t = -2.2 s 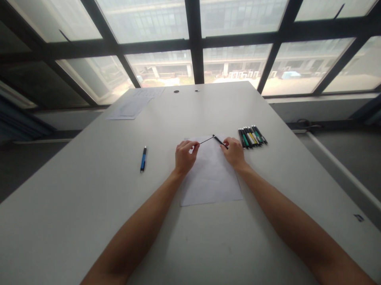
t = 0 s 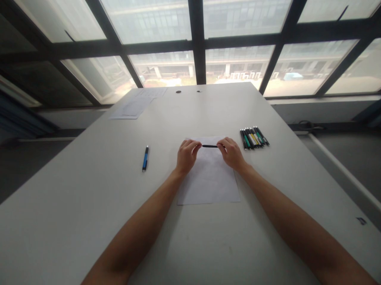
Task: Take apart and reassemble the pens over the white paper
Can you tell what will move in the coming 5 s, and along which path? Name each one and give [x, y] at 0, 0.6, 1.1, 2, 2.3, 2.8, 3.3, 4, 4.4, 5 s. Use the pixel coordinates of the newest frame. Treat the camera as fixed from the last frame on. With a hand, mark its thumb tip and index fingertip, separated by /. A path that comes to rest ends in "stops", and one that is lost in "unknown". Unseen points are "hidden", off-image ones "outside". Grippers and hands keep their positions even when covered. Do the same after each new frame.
right hand: [219, 146]/[216, 147] [215, 148]/[216, 148] [215, 149]/[213, 150] [214, 152]/[215, 151] stops

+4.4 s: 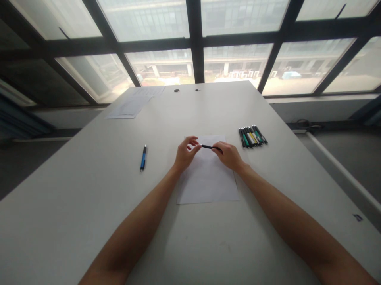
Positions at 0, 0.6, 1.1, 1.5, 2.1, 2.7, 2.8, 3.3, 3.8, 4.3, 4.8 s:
black pen: [211, 148] [212, 148] [211, 148] [211, 148] [211, 148] [211, 141] [212, 138] [225, 149] [225, 152] [227, 144] [220, 151]
left hand: [201, 146]/[198, 141] [202, 146]/[200, 149] [203, 148]/[200, 142] [202, 146]/[200, 148] [202, 147]/[201, 146] [197, 142]/[196, 142] [198, 143]/[197, 144] [192, 140]/[200, 145] stops
right hand: [213, 149]/[212, 150] [213, 151]/[214, 150] [213, 149]/[212, 151] [213, 149]/[212, 151] [212, 150]/[214, 152] [219, 141]/[220, 138] [225, 135]/[223, 134] [232, 130]/[231, 137] [231, 131]/[220, 137] [218, 140]/[222, 144] [211, 150]/[215, 155]

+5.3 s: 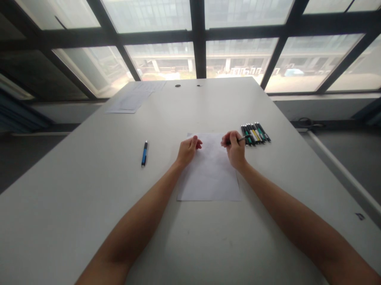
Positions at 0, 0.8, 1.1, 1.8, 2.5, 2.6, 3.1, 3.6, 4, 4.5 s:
black pen: [235, 141] [233, 139] [232, 139] [228, 140] [246, 124] [252, 121] [247, 127] [243, 132] [240, 135] [240, 135]
left hand: [197, 136]/[202, 145] [198, 136]/[203, 145] [198, 136]/[203, 145] [203, 141]/[203, 148] [203, 147]/[203, 151] stops
right hand: [235, 130]/[227, 138] [246, 127]/[237, 142] [244, 126]/[235, 140] [221, 137]/[218, 137] [244, 126]/[244, 117] [249, 124]/[249, 117] [239, 133]/[238, 132] [231, 134]/[229, 134] [221, 143]/[217, 143] [222, 142]/[217, 141]

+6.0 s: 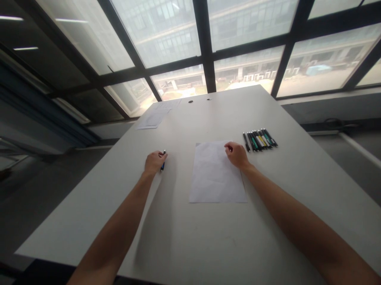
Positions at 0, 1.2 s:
blue pen: [163, 162] [210, 146]
left hand: [165, 155]/[163, 156] [201, 147]/[199, 146]

